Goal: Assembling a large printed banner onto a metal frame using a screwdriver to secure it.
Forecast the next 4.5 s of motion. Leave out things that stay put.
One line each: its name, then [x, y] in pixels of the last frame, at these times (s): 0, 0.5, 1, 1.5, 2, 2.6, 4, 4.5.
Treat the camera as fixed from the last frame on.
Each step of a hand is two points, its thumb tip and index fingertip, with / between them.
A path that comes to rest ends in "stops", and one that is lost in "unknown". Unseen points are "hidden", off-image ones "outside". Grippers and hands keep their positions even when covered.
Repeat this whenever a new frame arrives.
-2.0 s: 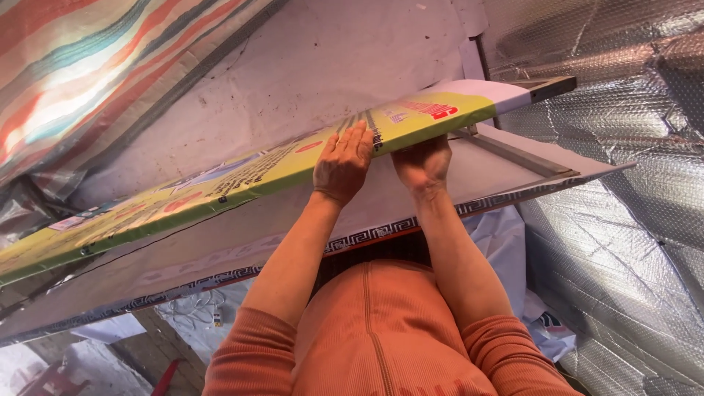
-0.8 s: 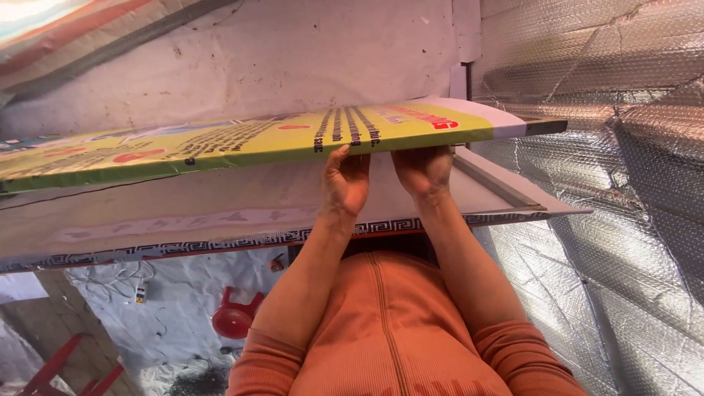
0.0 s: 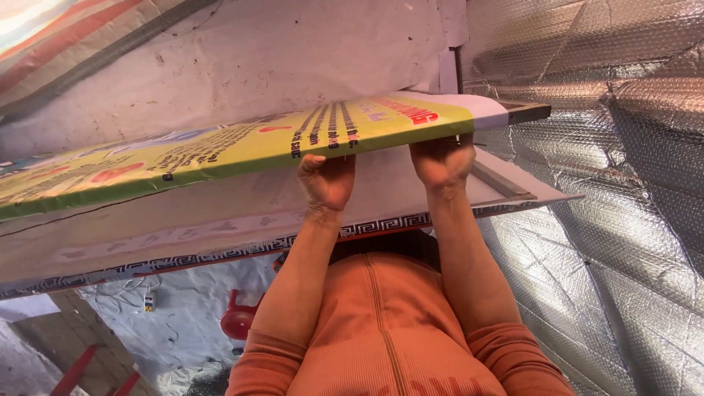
yellow printed banner on metal frame: [233, 147] [234, 147] [236, 147] [236, 145] [235, 147] [234, 148] [208, 143] [209, 146]
thin metal screwdriver: hidden hidden hidden hidden hidden [424, 162] [321, 162] [331, 167]
left hand: [330, 161]/[330, 127] [353, 157]/[355, 132] [351, 159]/[354, 130] [353, 152]/[356, 123] [355, 150]/[357, 124] [356, 145]/[352, 138] [259, 145]/[264, 142] [268, 167]/[272, 165]
right hand: [464, 110]/[437, 93] [473, 105]/[449, 90] [499, 108]/[468, 88] [494, 109]/[468, 98] [434, 132]/[427, 131] [417, 165]/[415, 164] [315, 140]/[305, 142] [307, 149]/[304, 153]

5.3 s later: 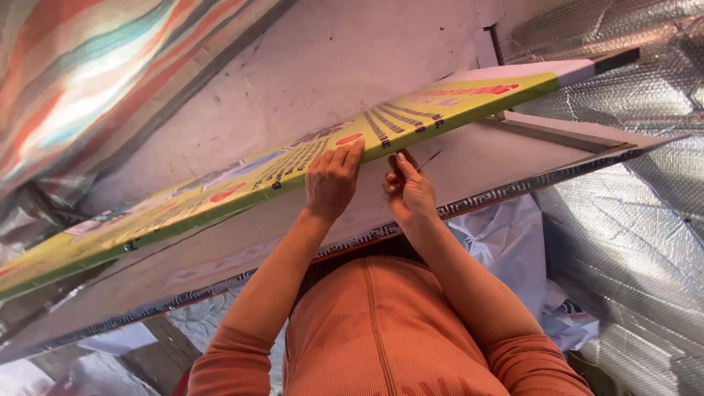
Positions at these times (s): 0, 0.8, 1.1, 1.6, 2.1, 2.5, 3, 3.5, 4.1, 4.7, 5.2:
yellow printed banner on metal frame: [303, 165] [311, 173] [306, 165] [302, 160] [307, 155] [309, 156] [314, 155] [313, 155] [333, 150] [331, 152] [323, 157]
thin metal screwdriver: [427, 162] [467, 159] [454, 125] hidden hidden hidden hidden hidden [548, 114] [530, 109] [514, 103]
left hand: [359, 157]/[361, 142] [399, 144]/[403, 122] [400, 146]/[405, 122] [403, 144]/[406, 125] [406, 145]/[412, 126] [406, 144]/[411, 127] [409, 145]/[411, 128] [406, 146]/[412, 128] [485, 114]/[498, 95] [433, 141]/[430, 123] [436, 137]/[430, 123]
right hand: [399, 157]/[397, 156] [467, 142]/[449, 138] [453, 120]/[441, 107] [433, 122]/[426, 110] [474, 107]/[465, 93] [479, 110]/[469, 94] [515, 93]/[504, 73] [537, 84]/[526, 72] [535, 113]/[526, 109] [579, 111]/[577, 102] [522, 107]/[518, 86]

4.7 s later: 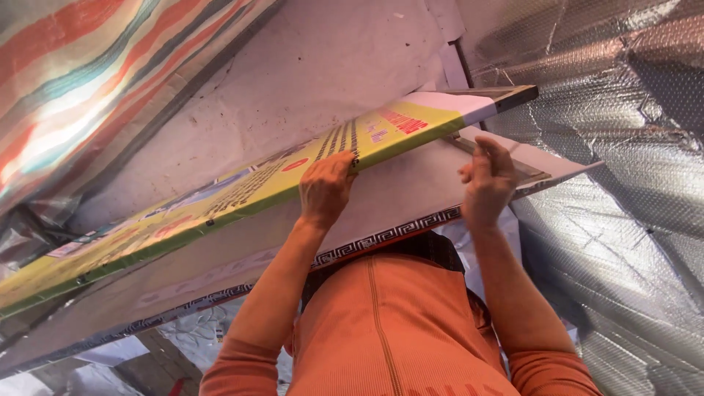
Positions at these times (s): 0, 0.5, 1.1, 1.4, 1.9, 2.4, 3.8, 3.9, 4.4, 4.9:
yellow printed banner on metal frame: [255, 187] [253, 190] [247, 193] [240, 199] [218, 211] [244, 195] [228, 210] stops
thin metal screwdriver: [448, 139] [431, 135] [366, 167] [335, 179] hidden hidden hidden hidden hidden hidden
left hand: [358, 172]/[352, 155] [363, 166]/[355, 155] [328, 181]/[318, 169] [308, 184]/[299, 175] [259, 233]/[248, 225] [301, 195]/[294, 185] [174, 243]/[177, 240] [172, 245]/[176, 241] [148, 245]/[153, 252] [209, 220]/[195, 236]
right hand: [479, 147]/[477, 138] [439, 139]/[432, 120] [376, 163]/[367, 148] [340, 176]/[334, 163] [324, 188]/[314, 183] [339, 168]/[331, 163] [343, 161]/[337, 159] stops

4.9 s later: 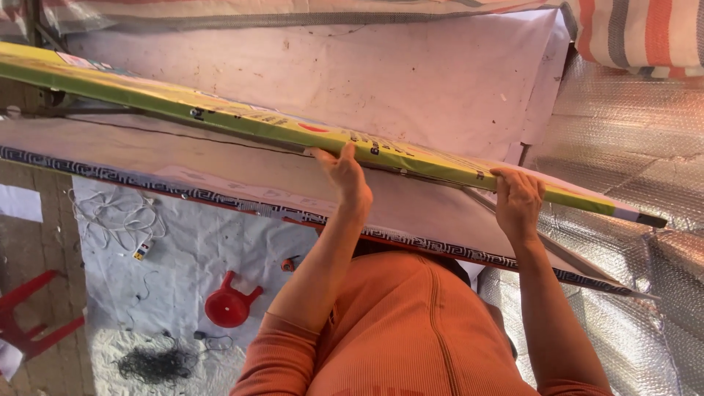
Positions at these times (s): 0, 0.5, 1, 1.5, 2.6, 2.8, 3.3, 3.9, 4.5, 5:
yellow printed banner on metal frame: [368, 150] [373, 146] [375, 150] [373, 146] [371, 138] [371, 140] [379, 139] [384, 139] stops
thin metal screwdriver: hidden hidden hidden [398, 158] hidden hidden [405, 170] [401, 176] [398, 193] [375, 192]
left hand: [350, 147]/[310, 151] [335, 153]/[328, 147] [345, 162]/[340, 154] [358, 163]/[365, 137] [354, 156]/[362, 143] [353, 153]/[361, 139] [360, 150]/[381, 149] [360, 153]/[387, 158] [390, 161]/[399, 134] [388, 206]/[398, 208]
right hand: [499, 178]/[492, 174] [497, 179]/[490, 174] [497, 181]/[490, 175] [402, 160]/[400, 150] [374, 160]/[392, 155] [378, 157]/[393, 159] [405, 168]/[412, 150] [413, 159]/[398, 153] [411, 177]/[401, 166] [371, 203]/[380, 175]

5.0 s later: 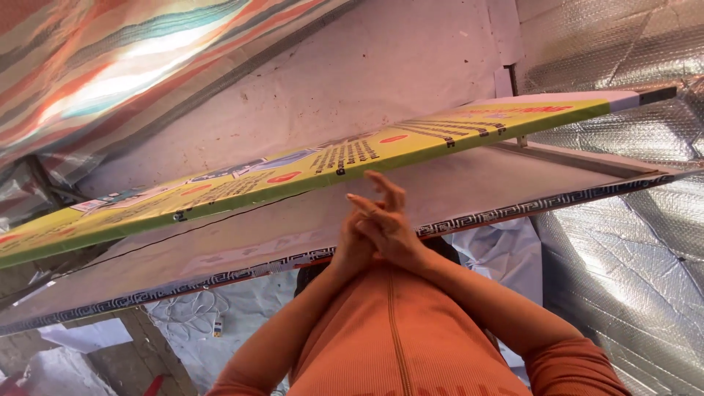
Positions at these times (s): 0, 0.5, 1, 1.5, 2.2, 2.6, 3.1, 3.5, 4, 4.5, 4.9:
yellow printed banner on metal frame: [347, 157] [347, 158] [344, 161] [349, 154] [342, 155] [345, 156] [350, 160] [348, 161] [349, 166] [363, 160] [380, 157]
thin metal screwdriver: [360, 209] [338, 219] [384, 206] [380, 207] [377, 209] [379, 208] [379, 207] [377, 208] [375, 204] [379, 197] [421, 195]
left hand: [375, 219]/[385, 217] [329, 190]/[334, 173] [370, 178]/[396, 169] [372, 183]/[390, 179] [374, 184]/[384, 184] [376, 184]/[387, 183] [375, 186]/[387, 184] [373, 185]/[386, 184] [373, 184]/[382, 181] [379, 181]/[386, 177] [399, 180]/[409, 175]
right hand: [361, 222]/[354, 195] [408, 160]/[398, 161] [406, 157]/[407, 152] [412, 151]/[401, 143] [395, 159]/[391, 142] [438, 149]/[435, 143] [456, 140]/[447, 135] [512, 122]/[506, 120] [618, 97]/[605, 99] [581, 109]/[584, 105] [601, 116]/[595, 113]

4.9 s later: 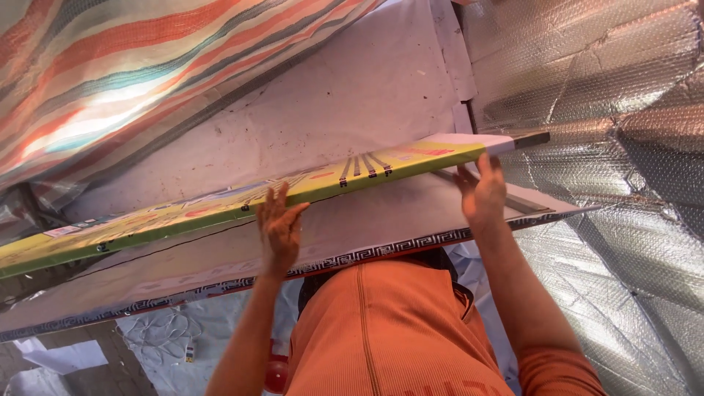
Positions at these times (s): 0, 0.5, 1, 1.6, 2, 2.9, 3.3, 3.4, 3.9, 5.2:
yellow printed banner on metal frame: [275, 192] [236, 204] [242, 208] [260, 196] [261, 195] [271, 192] [274, 190] [274, 191] [276, 191] [280, 187]
thin metal screwdriver: [321, 227] [368, 226] [355, 215] [340, 203] [332, 196] [381, 181] [405, 173] [398, 175] [421, 167] [486, 156]
left hand: [302, 213]/[311, 208] [375, 241]/[364, 217] [281, 210]/[258, 186] [319, 193]/[323, 186] [325, 198]/[325, 184] [371, 188]/[372, 171] [379, 179]/[382, 167] [381, 179]/[382, 168] [386, 180]/[384, 172] [408, 187]/[400, 173]
right hand: [484, 154]/[487, 151] [379, 208]/[369, 220] [372, 179]/[355, 170] [335, 197]/[329, 186] [340, 198]/[336, 188] [413, 179]/[413, 163] [406, 181]/[400, 162] [401, 180]/[399, 166] [419, 174]/[424, 162] [478, 160]/[484, 145]

